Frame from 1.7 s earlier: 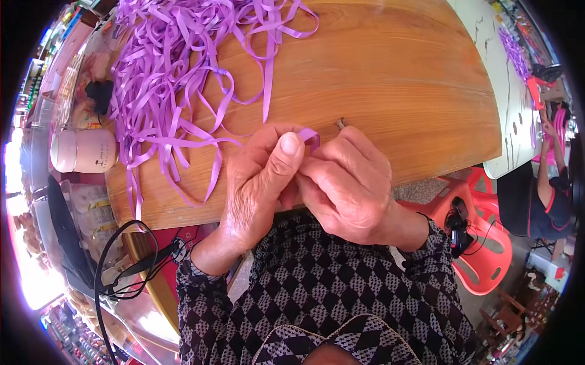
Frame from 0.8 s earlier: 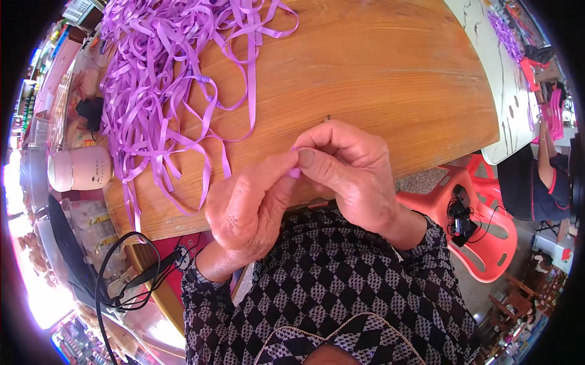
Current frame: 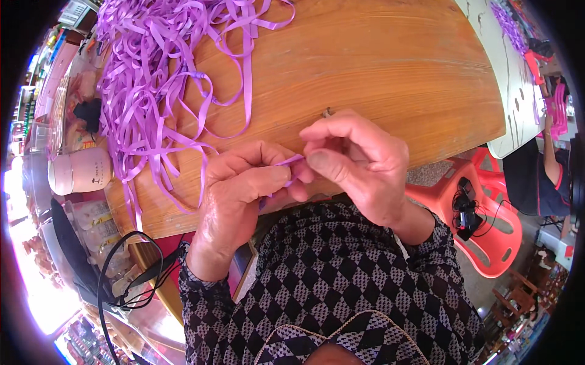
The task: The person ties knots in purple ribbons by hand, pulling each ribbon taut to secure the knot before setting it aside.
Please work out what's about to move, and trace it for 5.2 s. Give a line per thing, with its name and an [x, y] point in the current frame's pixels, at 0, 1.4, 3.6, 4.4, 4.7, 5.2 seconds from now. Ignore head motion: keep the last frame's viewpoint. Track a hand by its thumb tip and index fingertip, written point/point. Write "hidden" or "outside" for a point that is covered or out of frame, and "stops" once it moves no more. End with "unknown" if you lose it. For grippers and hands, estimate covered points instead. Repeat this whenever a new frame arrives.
purple ribbon with small plastic clasp: [291, 162] [284, 182] [318, 188] [303, 187] [313, 182] [303, 173]
left hand: [284, 163]/[294, 167] [226, 165]/[223, 133] [302, 187]/[303, 176] [276, 189]/[266, 175] [298, 195]/[291, 165] [298, 185]/[295, 163]
right hand: [309, 165]/[304, 139] [319, 207]/[328, 196] [303, 203]/[298, 168] [314, 193]/[320, 175] [305, 191]/[310, 176] [316, 176]/[315, 168]

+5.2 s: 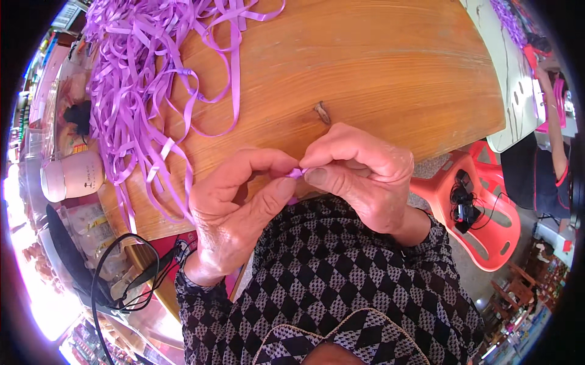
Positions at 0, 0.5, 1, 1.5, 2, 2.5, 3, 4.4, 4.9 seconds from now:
purple ribbon with small plastic clasp: [295, 172] [291, 170] [295, 176] [288, 191] [299, 183] [297, 174] [299, 184] [295, 175] [298, 192]
left hand: [291, 185]/[287, 161] [279, 175]/[279, 160] [283, 171]/[283, 170] [281, 165]/[281, 176] [281, 161]/[284, 174] [292, 182]/[287, 162] [283, 187]/[287, 177] [273, 182]/[275, 181] [285, 192]/[283, 186]
right hand: [309, 175]/[308, 167] [306, 173]/[305, 165] [303, 178]/[305, 172] [307, 172]/[303, 166] [311, 169]/[307, 163] [312, 174]/[309, 181] [312, 184]/[310, 191] [311, 185]/[308, 176] [311, 188]/[311, 190]

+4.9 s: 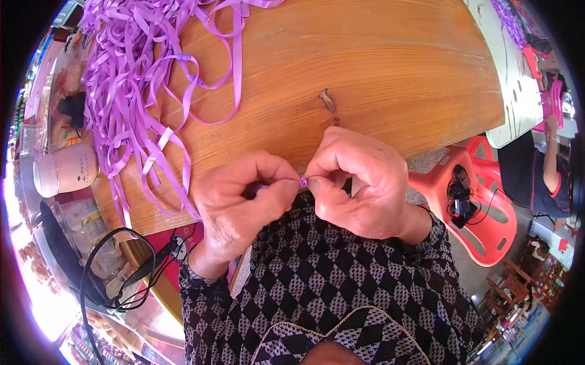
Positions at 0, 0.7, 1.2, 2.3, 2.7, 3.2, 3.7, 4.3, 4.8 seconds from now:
purple ribbon with small plastic clasp: [303, 182] [304, 180] [294, 183] [292, 179] [257, 192] [299, 174] [301, 169] [295, 165] [305, 179]
left hand: [290, 181]/[288, 175] [294, 180]/[291, 172] [284, 177]/[286, 177] [281, 169]/[281, 171] [280, 173]/[279, 174] [291, 174]/[289, 167] [291, 177]/[290, 167] [285, 172]/[284, 165] [292, 179]/[292, 171]
right hand: [317, 178]/[317, 179] [318, 175]/[317, 175] [313, 176]/[309, 175] [301, 175]/[298, 167] [309, 165]/[304, 162] [307, 171]/[310, 164] [310, 175]/[313, 166] [306, 164]/[313, 159] [307, 177]/[316, 176]

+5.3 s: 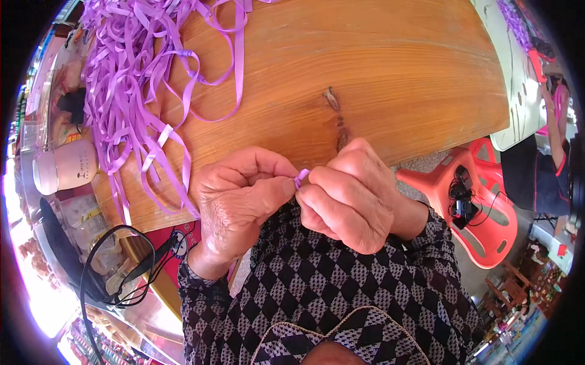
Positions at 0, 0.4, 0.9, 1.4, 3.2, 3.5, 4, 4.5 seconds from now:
purple ribbon with small plastic clasp: [301, 177] [305, 186] [299, 185] [297, 189] [316, 215] [327, 218] [289, 131] [315, 88]
left hand: [287, 179]/[289, 171] [295, 181]/[291, 170] [285, 175]/[282, 172] [284, 174]/[282, 174] [293, 212]/[284, 204] [301, 214]/[291, 207] [225, 178]/[223, 167] [166, 141]/[157, 111]
right hand: [305, 182]/[306, 183] [302, 207]/[297, 171] [302, 185]/[311, 174] [299, 192]/[306, 183] [333, 221]/[335, 207] [349, 223]/[352, 203] [470, 75]/[469, 64] [465, 81]/[467, 74]

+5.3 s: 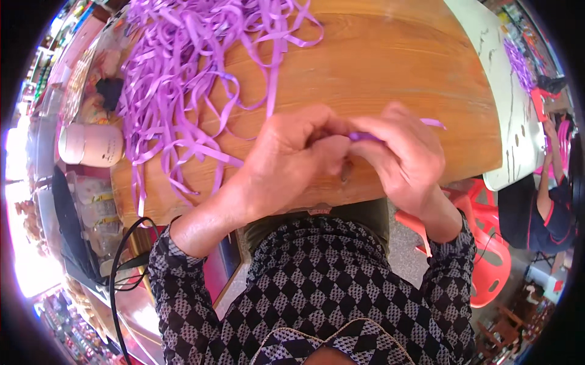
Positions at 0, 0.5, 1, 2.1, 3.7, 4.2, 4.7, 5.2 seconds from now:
purple ribbon with small plastic clasp: [356, 137] [336, 111] [325, 96] [321, 114] [315, 107] [322, 111] stops
left hand: [342, 148]/[343, 143] [222, 130]/[218, 142] [113, 131]/[118, 141] [311, 160]/[313, 150] [290, 165]/[273, 161] [310, 181]/[309, 169] [316, 183]/[313, 172] [315, 189]/[313, 176]
right hand: [354, 143]/[358, 120] [462, 112]/[462, 105] [503, 123]/[503, 118] [343, 151]/[339, 147] [330, 166]/[329, 168] [333, 166]/[334, 163] [331, 176]/[333, 173] [331, 175]/[332, 173]

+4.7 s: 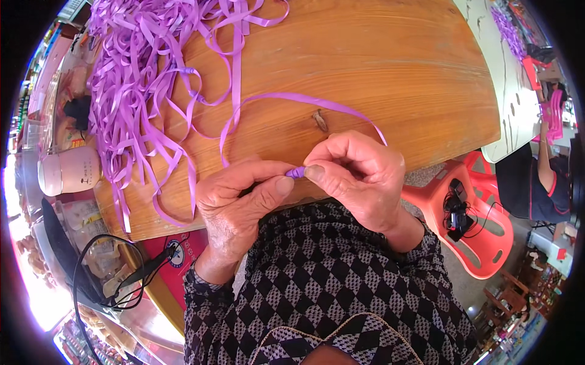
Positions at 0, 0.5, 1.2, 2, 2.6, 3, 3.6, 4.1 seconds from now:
purple ribbon with small plastic clasp: [294, 97] [289, 98] [288, 99] [287, 104] [289, 104] [292, 116] [270, 140] [268, 146]
left hand: [292, 181]/[289, 168] [291, 187]/[288, 172] [295, 189]/[292, 174] [300, 191]/[297, 178] [305, 189]/[301, 177] [308, 192]/[306, 180] [307, 189]/[305, 176] [314, 188]/[310, 175]
right hand: [308, 171]/[310, 167] [308, 170]/[309, 167] [313, 173]/[313, 168] [311, 181]/[312, 173] [312, 186]/[315, 172] [314, 190]/[319, 178] [316, 186]/[320, 175] [316, 186]/[327, 174]

